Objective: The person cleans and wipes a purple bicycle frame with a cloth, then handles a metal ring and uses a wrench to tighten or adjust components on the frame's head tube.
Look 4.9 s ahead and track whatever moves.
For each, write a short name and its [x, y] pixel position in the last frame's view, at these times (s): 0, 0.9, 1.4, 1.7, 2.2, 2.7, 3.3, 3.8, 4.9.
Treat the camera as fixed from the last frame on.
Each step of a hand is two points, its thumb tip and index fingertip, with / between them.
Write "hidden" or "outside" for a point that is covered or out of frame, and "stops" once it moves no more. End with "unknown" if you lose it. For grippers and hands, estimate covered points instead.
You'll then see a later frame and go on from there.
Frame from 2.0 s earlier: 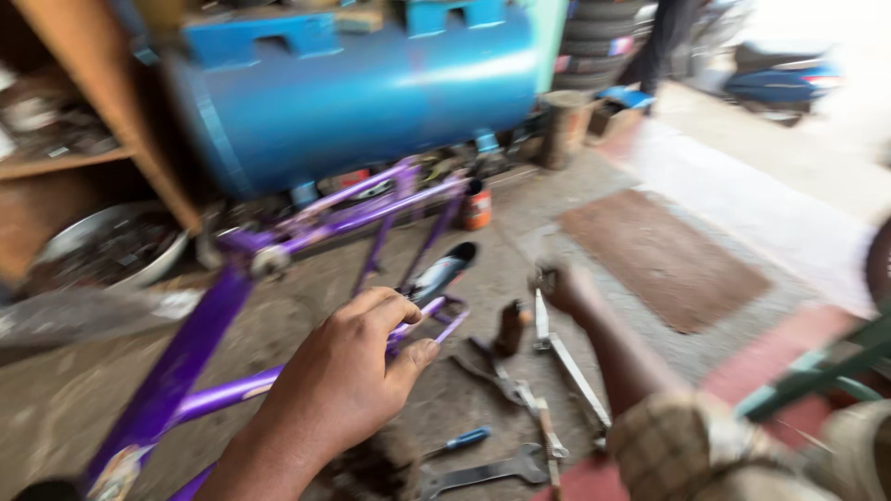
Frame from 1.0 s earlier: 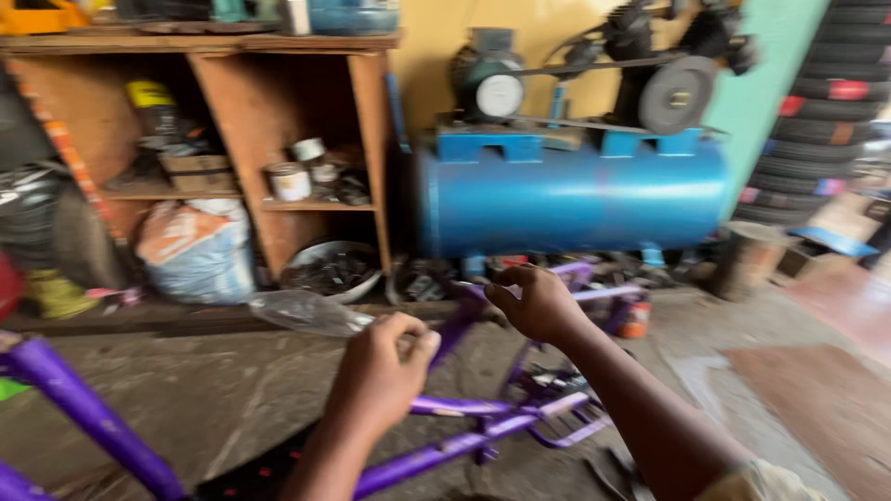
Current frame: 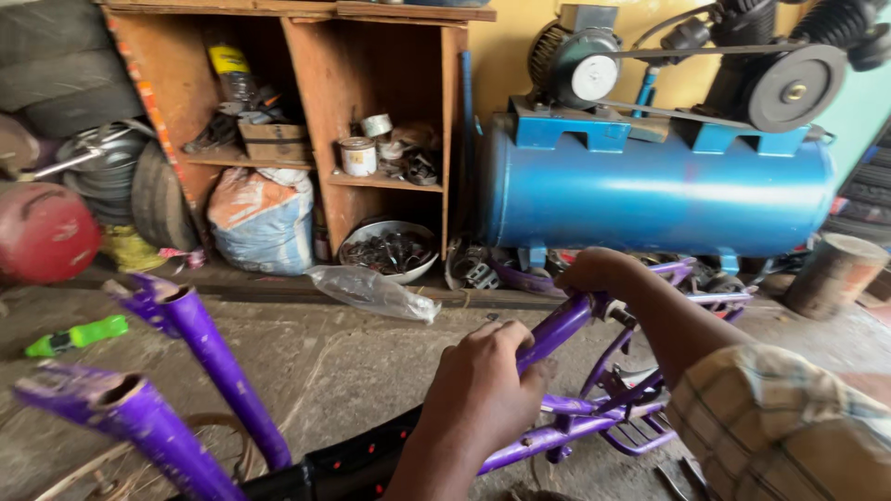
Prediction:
purple bicycle frame: [536, 369] [509, 361] [507, 370] [505, 372] [504, 374] [497, 377] [494, 383] [468, 375] [374, 449]
left hand: [544, 372]/[524, 361] [541, 287]/[557, 256] [544, 302]/[553, 302] [590, 278]/[574, 287] [591, 269]/[584, 275] [584, 288]/[559, 292] [584, 287]/[561, 294] [531, 273]/[517, 284] outside
right hand: [551, 279]/[568, 296] [637, 317]/[630, 271] [620, 320]/[620, 281] [615, 316]/[617, 293] [617, 319]/[617, 286] [616, 319]/[617, 288] [622, 320]/[620, 292] [625, 333]/[626, 278] outside

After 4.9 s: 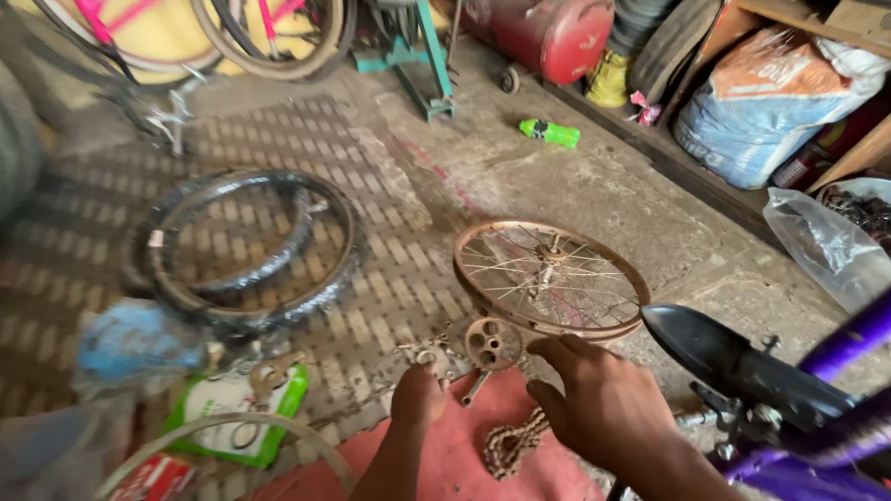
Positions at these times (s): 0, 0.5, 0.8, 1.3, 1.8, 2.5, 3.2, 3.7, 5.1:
metal lock ring: [425, 359] [449, 336] [465, 321] outside hidden hidden outside hidden hidden
left hand: [444, 380]/[435, 371] [428, 369]/[424, 358] [451, 323]/[455, 322] outside unknown
right hand: [532, 387]/[531, 344] [575, 384]/[578, 354] [586, 399]/[581, 359] unknown

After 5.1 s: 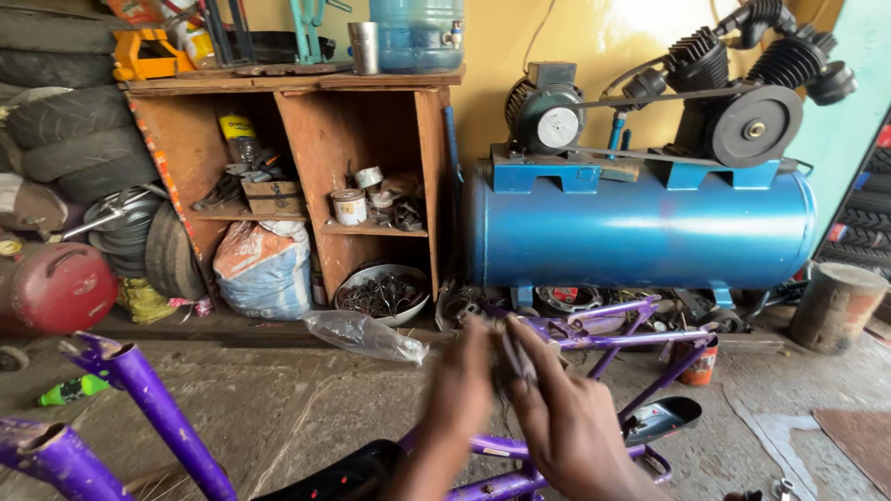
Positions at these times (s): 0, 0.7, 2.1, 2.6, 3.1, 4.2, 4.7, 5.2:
metal lock ring: [490, 331] [475, 335] [465, 349] [475, 334] [439, 310] outside [110, 465] [499, 322]
small wire brush: [515, 355] [495, 361] [493, 362] [508, 340] [459, 308] outside hidden hidden
left hand: [464, 315]/[502, 351] [450, 326]/[510, 341] [443, 318]/[458, 360] [455, 325]/[486, 314] [420, 322]/[442, 315] outside [45, 464]/[123, 450] [495, 314]/[503, 313]
right hand: [532, 379]/[534, 310] [508, 374]/[504, 311] [502, 385]/[498, 315] [514, 364]/[513, 301] [451, 333]/[453, 291] outside outside [503, 401]/[500, 374]

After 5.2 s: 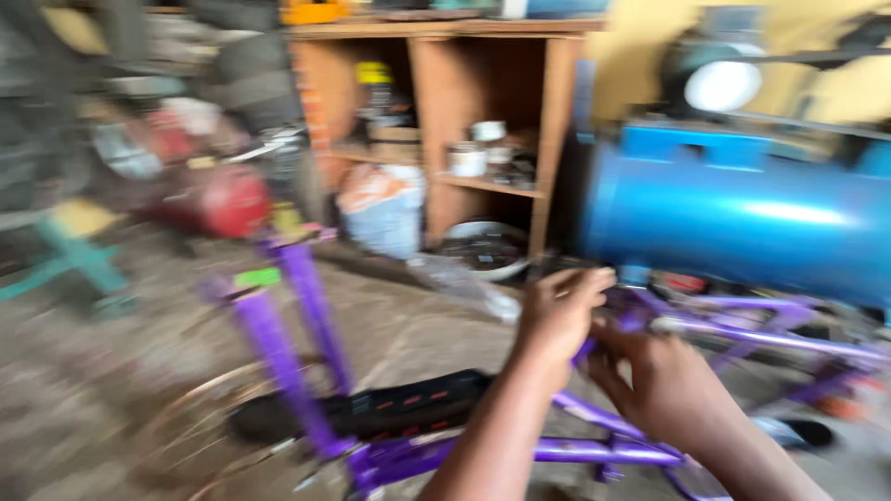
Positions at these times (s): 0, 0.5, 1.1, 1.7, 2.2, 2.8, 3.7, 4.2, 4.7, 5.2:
purple bicycle frame: [564, 404] [564, 404] [584, 368] [586, 368] [588, 366] [587, 369] [590, 376] [601, 373] stops
metal lock ring: [601, 285] [609, 276] [628, 296] stops
left hand: [599, 275]/[607, 277] [616, 265]/[619, 263] [626, 280]/[632, 282] [623, 276]/[624, 277] [624, 273]/[624, 278] [629, 273]/[628, 274] [612, 283]/[623, 283] stops
right hand: [590, 367]/[591, 339] [708, 303]/[714, 292] [669, 284]/[655, 276] [658, 289]/[643, 277] [656, 286]/[643, 272] [657, 290]/[642, 280] [636, 274]/[642, 286] stops

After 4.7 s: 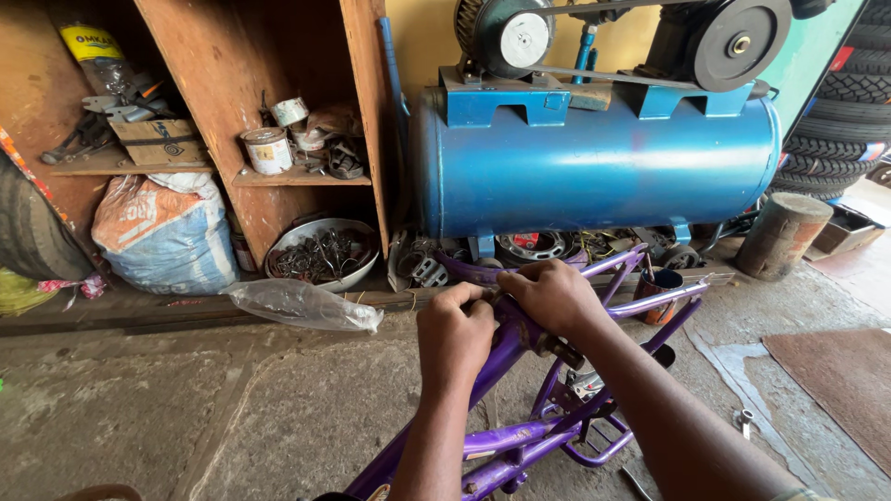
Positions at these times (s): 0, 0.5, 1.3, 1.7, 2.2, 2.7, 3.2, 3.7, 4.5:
purple bicycle frame: [487, 376] [485, 378] [485, 376] [491, 376] [480, 396] [497, 408] [518, 422] outside outside
metal lock ring: [493, 294] [492, 294] [493, 294] [498, 295] [504, 316] [504, 316] [504, 316] [504, 316] [586, 382]
left hand: [481, 302]/[489, 298] [482, 301]/[491, 298] [481, 301]/[488, 296] [484, 285]/[482, 317] [497, 303]/[513, 330] [548, 446]/[507, 426] [529, 451]/[515, 407] [686, 337]/[628, 381] [698, 379]/[664, 420]
right hand: [501, 274]/[510, 279] [502, 273]/[509, 281] [509, 280]/[514, 275] [531, 261]/[518, 256] [565, 299]/[547, 281] [581, 310]/[585, 306] [599, 317]/[602, 329] [714, 391]/[711, 384] [783, 446]/[749, 406]

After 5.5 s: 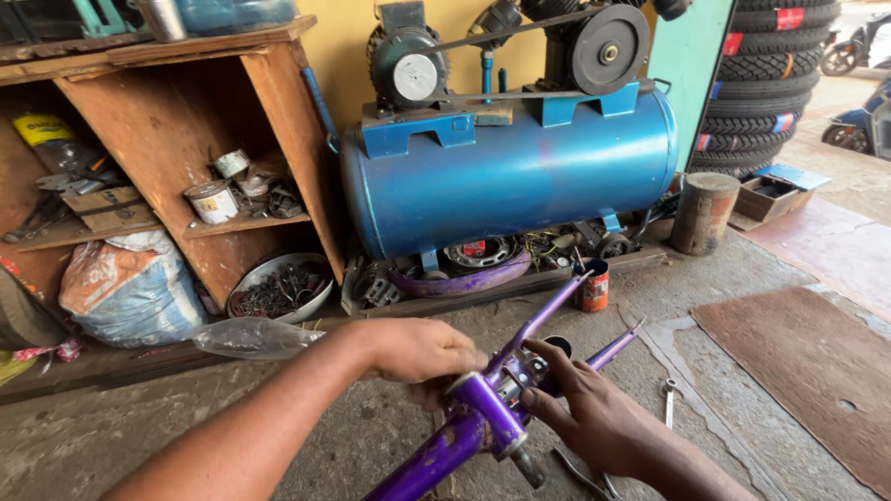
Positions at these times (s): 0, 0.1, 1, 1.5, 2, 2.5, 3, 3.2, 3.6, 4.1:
metal lock ring: [464, 381] [468, 378] [472, 369] [474, 369] [476, 368] [478, 370] [475, 372] [473, 370] stops
left hand: [476, 372]/[465, 379] [474, 392]/[492, 367] [475, 372]/[477, 364] [479, 377]/[489, 356] [481, 374]/[476, 373] [480, 373]/[466, 373] [480, 363]/[473, 374] [466, 356]/[451, 375] [481, 346]/[452, 383] [467, 347]/[449, 380]
right hand: [520, 392]/[530, 345] [523, 392]/[526, 343] [521, 384]/[496, 347] [499, 342]/[493, 353] [497, 343]/[494, 353] [501, 341]/[496, 352] [502, 343]/[498, 351] [502, 341]/[498, 351] [502, 342]/[498, 352] [500, 340]/[499, 344]

